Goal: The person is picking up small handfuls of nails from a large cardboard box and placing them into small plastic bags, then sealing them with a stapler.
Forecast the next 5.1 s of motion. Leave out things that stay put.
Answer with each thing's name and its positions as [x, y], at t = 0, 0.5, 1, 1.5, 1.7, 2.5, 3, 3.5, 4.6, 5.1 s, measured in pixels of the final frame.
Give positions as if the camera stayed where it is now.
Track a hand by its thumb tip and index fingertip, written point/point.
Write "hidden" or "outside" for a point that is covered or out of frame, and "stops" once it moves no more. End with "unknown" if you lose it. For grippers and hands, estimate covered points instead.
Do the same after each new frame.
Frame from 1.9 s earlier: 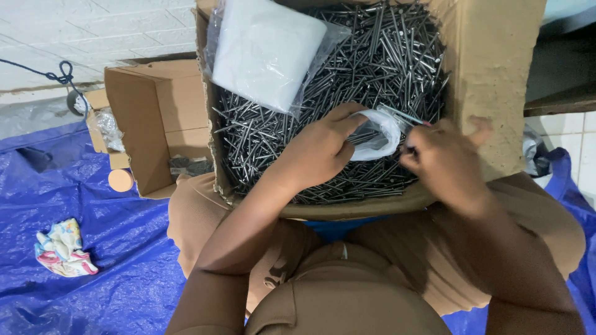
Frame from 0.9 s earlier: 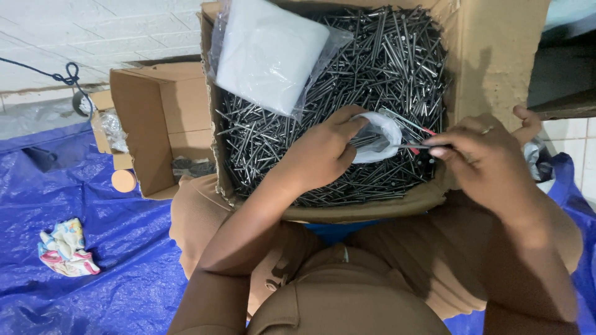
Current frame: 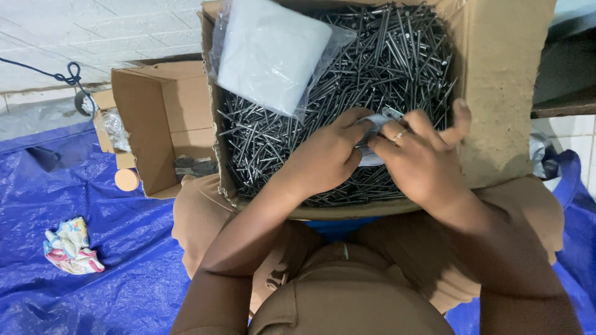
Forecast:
small bunch of steel nails: hidden hidden hidden [404, 177] [404, 162] [364, 141] [360, 139] hidden hidden hidden
left hand: [354, 153]/[373, 127] [348, 146]/[366, 119] [351, 141]/[366, 116] [349, 145]/[365, 117] [347, 147]/[365, 119] [353, 143]/[363, 119] stops
right hand: [381, 135]/[371, 134] [399, 160]/[396, 159] [378, 149]/[376, 155] [418, 179]/[412, 170] [421, 182]/[425, 152] [374, 137]/[377, 127] [380, 134]/[371, 140] [383, 195]/[374, 186] [390, 156]/[382, 143] [388, 157]/[376, 149]

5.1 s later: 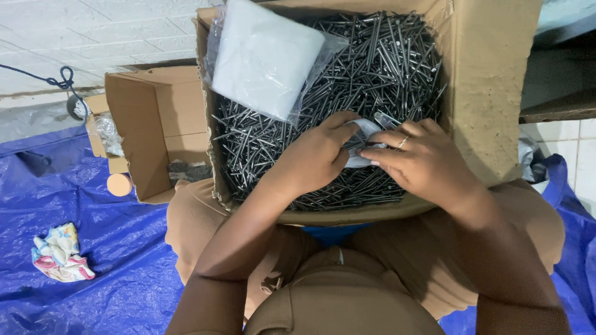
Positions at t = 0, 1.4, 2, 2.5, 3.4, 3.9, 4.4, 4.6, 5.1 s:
small open plastic bag: [362, 142] [364, 146] [372, 152] [374, 142] stops
small bunch of steel nails: hidden hidden hidden hidden [416, 167] [360, 147] hidden hidden hidden
left hand: [345, 146]/[357, 123] [348, 151]/[362, 127] [349, 162]/[378, 138] [341, 153]/[363, 123] [344, 153]/[362, 124] [346, 149]/[364, 123] stops
right hand: [381, 160]/[370, 152] [370, 136]/[362, 140] [379, 152]/[390, 149] [395, 189]/[387, 184] [445, 173]/[450, 163] [374, 153]/[370, 151] [384, 161]/[386, 154] [391, 186]/[389, 182] [377, 173]/[373, 171]

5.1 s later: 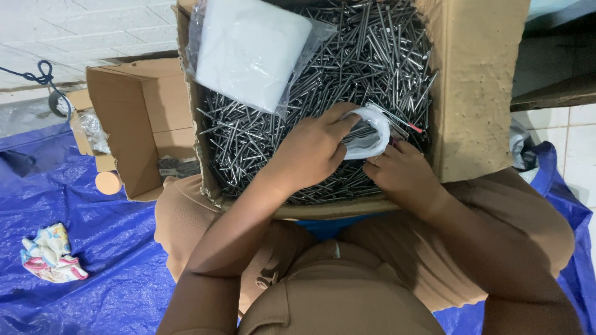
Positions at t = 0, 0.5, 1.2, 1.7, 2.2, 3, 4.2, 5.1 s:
small bunch of steel nails: hidden hidden [383, 165] [363, 140] [356, 140] hidden hidden hidden
small bunch of steel nails: hidden hidden hidden hidden hidden hidden [381, 167] [358, 138]
right hand: [371, 165]/[366, 163] [396, 169]/[393, 158] [393, 164]/[380, 160] [383, 141]/[382, 136] [370, 145]/[365, 144] [380, 161]/[371, 159] [392, 165]/[385, 163] [374, 136]/[365, 143]

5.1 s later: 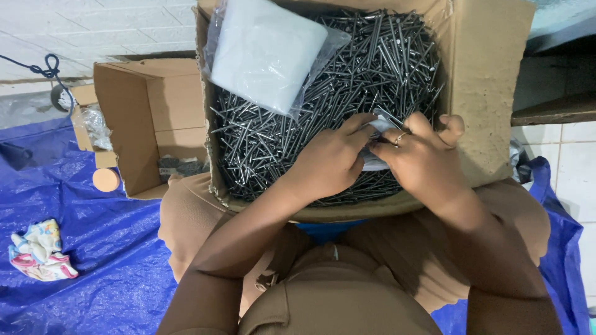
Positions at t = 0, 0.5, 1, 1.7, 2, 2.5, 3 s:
left hand: [357, 151]/[373, 126] [353, 148]/[368, 122] [357, 148]/[371, 122] [354, 150]/[369, 123] [354, 152]/[369, 125] [350, 146]/[364, 120] [349, 145]/[363, 119]
right hand: [386, 144]/[377, 150] [365, 197]/[359, 196] [373, 172]/[356, 162] [385, 152]/[382, 139] [383, 147]/[377, 146] [407, 181]/[398, 182] [389, 167]/[387, 167]

